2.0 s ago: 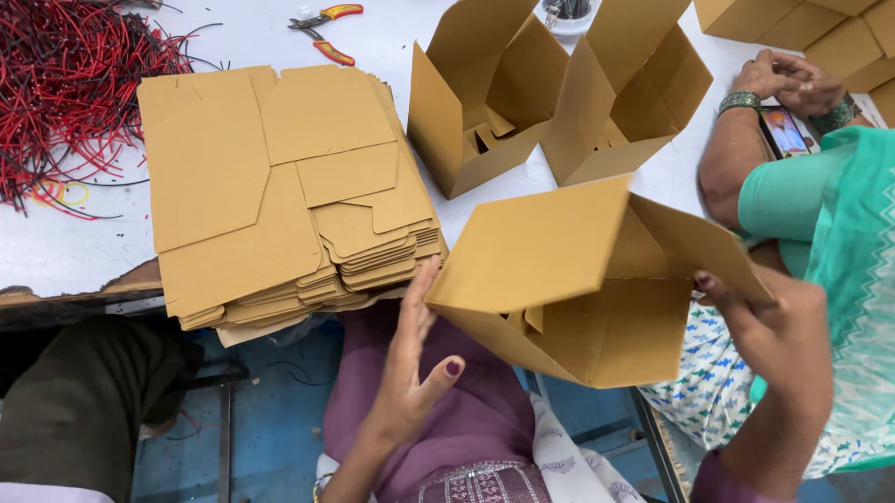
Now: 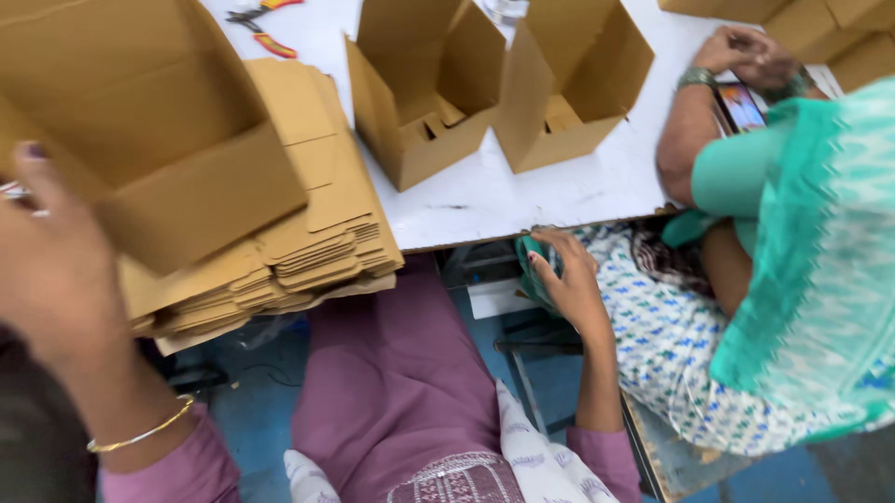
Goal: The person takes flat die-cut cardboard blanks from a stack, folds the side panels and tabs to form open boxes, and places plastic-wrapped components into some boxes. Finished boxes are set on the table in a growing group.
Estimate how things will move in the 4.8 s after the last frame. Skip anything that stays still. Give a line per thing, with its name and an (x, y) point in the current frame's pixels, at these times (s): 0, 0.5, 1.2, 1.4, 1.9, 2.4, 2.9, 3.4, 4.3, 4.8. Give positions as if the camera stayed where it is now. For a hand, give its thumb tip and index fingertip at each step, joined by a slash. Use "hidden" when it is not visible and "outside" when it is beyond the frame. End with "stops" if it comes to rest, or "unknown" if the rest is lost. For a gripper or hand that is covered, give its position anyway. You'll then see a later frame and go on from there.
open brown cardboard box: (133, 133) (108, 110) stops
open brown cardboard box: (424, 98) (426, 94) outside outside outside (319, 38) stops
brown cardboard box with lid: (571, 87) (571, 87) (571, 87) (571, 87) (571, 87) (571, 87) (571, 87) (571, 87) (571, 87) (446, 109)
left hand: (86, 189)/(10, 145) (323, 254)/(332, 247) (325, 257)/(334, 253) (327, 254)/(334, 250) (322, 248)/(332, 246) (293, 231)/(303, 222) (354, 194)/(356, 183) (361, 197)/(364, 183) (265, 292)/(272, 286) (468, 273)/(475, 271)
right hand: (532, 257)/(535, 234) (444, 169)/(427, 131) (204, 26)/(192, 7) (218, 25)/(206, 4) (320, 32)/(306, 17) (379, 154)/(373, 138) (375, 349)/(368, 312) (370, 364)/(360, 314) (549, 171)/(586, 137) (432, 163)/(437, 151)

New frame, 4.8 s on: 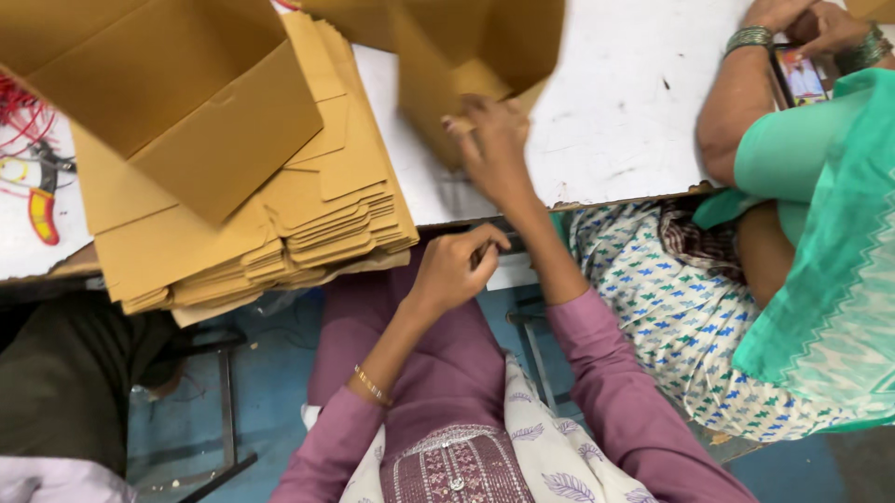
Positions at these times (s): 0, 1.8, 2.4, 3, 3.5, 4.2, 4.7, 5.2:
brown cardboard box with lid: (473, 70) (455, 62) (461, 96) (490, 81) stops
plastic-wrapped black and white light fixture: hidden hidden (484, 53) (474, 67) (494, 55) (485, 84) (490, 89) (493, 96)
left hand: (491, 250)/(498, 247) (438, 60)/(383, 9) (419, 100)/(396, 53) (458, 97)/(441, 42) (515, 108)/(504, 48) (514, 65)/(507, 56) (523, 96)/(510, 62) (497, 128)/(513, 109)

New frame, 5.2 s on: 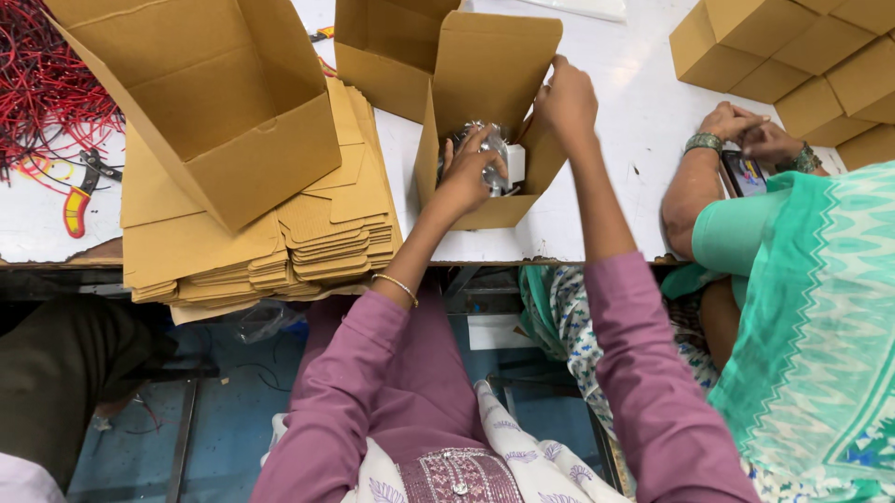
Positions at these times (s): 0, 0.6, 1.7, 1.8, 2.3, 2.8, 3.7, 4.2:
brown cardboard box with lid: (487, 147) (487, 147) (487, 147) (487, 147) (487, 147) (487, 154) (502, 162) (507, 159)
plastic-wrapped black and white light fixture: (485, 158) (497, 165) (499, 172) (497, 171) (489, 177) (483, 183) stops
left hand: (488, 188)/(504, 174) (473, 191)/(509, 150) (497, 175)/(497, 99) (498, 177)/(497, 99) (501, 181)/(496, 118) (450, 109)/(474, 66) (468, 117)/(511, 57) (532, 140)/(550, 99)
right hand: (547, 81)/(550, 51) (534, 76)/(536, 58) (543, 101)/(533, 86) (541, 107)/(530, 92) (491, 132)/(500, 137) (520, 153)/(511, 143) (562, 145)/(570, 107) (524, 178)/(531, 138)

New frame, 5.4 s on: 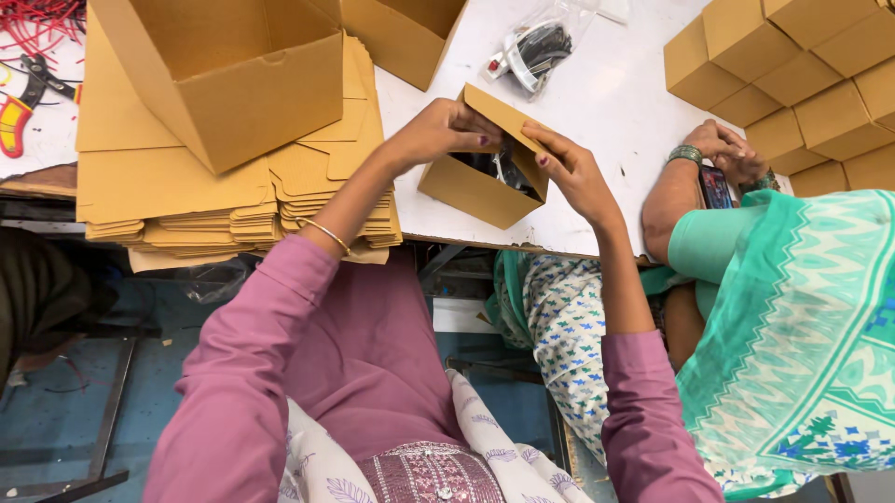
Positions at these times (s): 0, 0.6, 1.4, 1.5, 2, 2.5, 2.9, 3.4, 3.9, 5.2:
brown cardboard box with lid: (487, 165) (485, 161) (488, 151) (488, 151) (491, 147) (491, 151) (490, 150) (489, 148) (495, 148) (505, 145)
left hand: (493, 128)/(504, 131) (490, 117)/(487, 121) (452, 146)/(449, 130) (451, 147)/(447, 133) (448, 142)/(446, 132) (445, 135)/(448, 129) (443, 136)/(448, 129) (437, 130)/(446, 127) (441, 155)/(447, 144) (451, 165)/(455, 130)
right hand: (540, 151)/(529, 132) (523, 160)/(525, 124) (512, 180)/(511, 140) (513, 181)/(522, 143) (527, 186)/(534, 172) (536, 196)/(535, 182) (532, 198)/(534, 184) (523, 195)/(531, 181) (482, 184)/(484, 133) (463, 181)/(461, 119)

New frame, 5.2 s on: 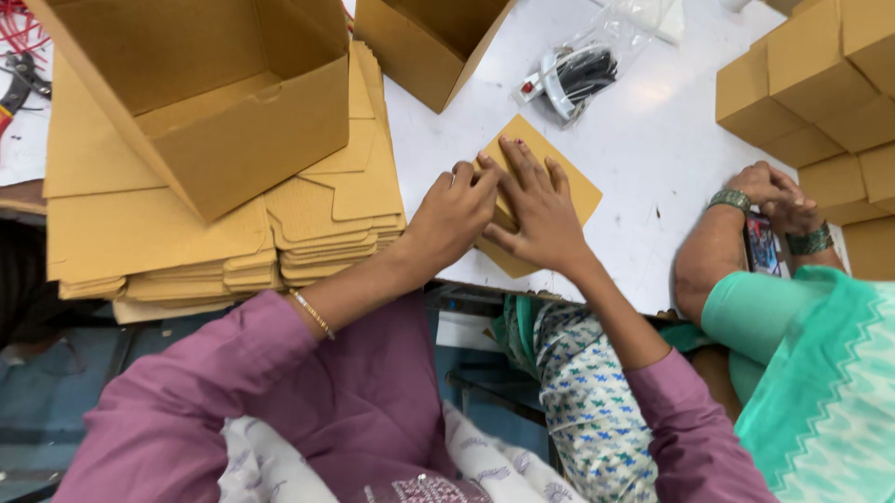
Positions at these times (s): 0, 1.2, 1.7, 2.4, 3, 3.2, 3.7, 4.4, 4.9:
brown cardboard box with lid: (534, 193) (528, 196) (539, 190) (561, 188) (556, 197) (556, 197) (566, 199) (547, 197) (529, 211)
plastic-wrapped black and white light fixture: hidden (530, 218) (530, 218) (558, 214) (551, 226) (552, 226) (564, 258) stops
left hand: (471, 207)/(479, 170) (520, 120)/(532, 71) (540, 144)/(565, 72) (536, 178)/(551, 162) (541, 207)/(545, 209) (533, 213)/(540, 205) (557, 136)/(571, 104) (561, 207)/(590, 191) (535, 204)/(546, 172)
right hand: (482, 225)/(486, 158) (657, 176)/(647, 161) (562, 215)/(589, 163) (628, 222)/(628, 214) (592, 208)/(576, 186) (581, 210)/(567, 179) (614, 202)/(661, 170) (614, 188)/(601, 187) (578, 207)/(581, 189)

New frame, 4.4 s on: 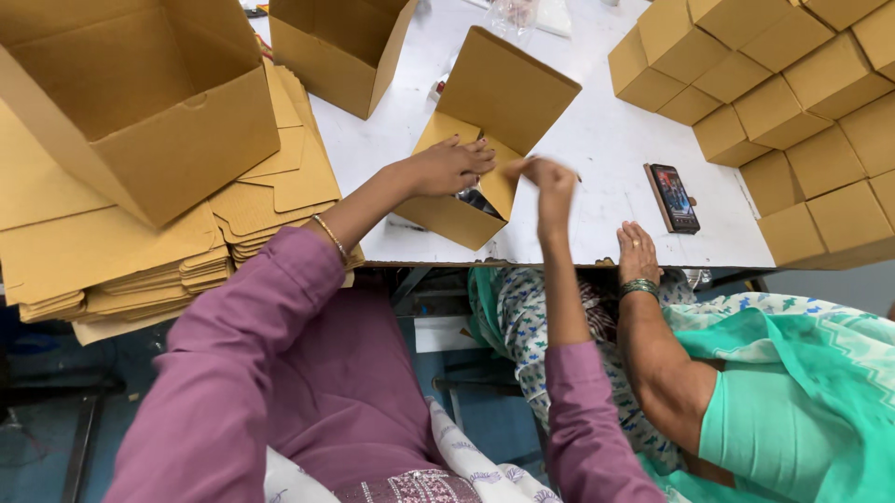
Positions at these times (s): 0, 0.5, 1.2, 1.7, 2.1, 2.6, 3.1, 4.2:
brown cardboard box with lid: (473, 170) (457, 181) (454, 170) (461, 168) (460, 163) (459, 160) (495, 161) (617, 65)
left hand: (487, 178)/(510, 161) (462, 177)/(467, 149) (404, 153)/(405, 147) (413, 185)/(418, 155) (423, 183)/(420, 154) (419, 162)/(405, 135) (434, 193)/(416, 173) (419, 240)/(424, 226)
right hand: (530, 156)/(520, 158) (497, 172)/(498, 157) (462, 189)/(462, 166) (462, 207)/(467, 173) (470, 219)/(489, 205) (473, 220)/(477, 208) (488, 203)/(500, 180) (563, 54)/(582, 16)

